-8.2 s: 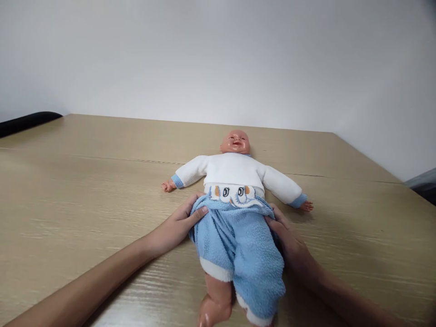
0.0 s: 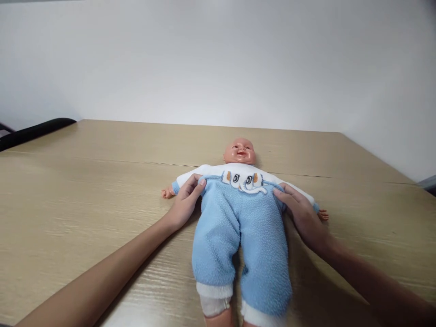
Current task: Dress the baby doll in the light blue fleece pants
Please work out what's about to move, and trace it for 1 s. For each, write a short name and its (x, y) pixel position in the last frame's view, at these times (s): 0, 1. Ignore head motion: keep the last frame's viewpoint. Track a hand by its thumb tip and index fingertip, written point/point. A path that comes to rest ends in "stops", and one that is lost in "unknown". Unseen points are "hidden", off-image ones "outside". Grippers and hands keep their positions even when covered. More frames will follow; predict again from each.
right hand: (273, 189)/(273, 198) (190, 175)/(191, 170)

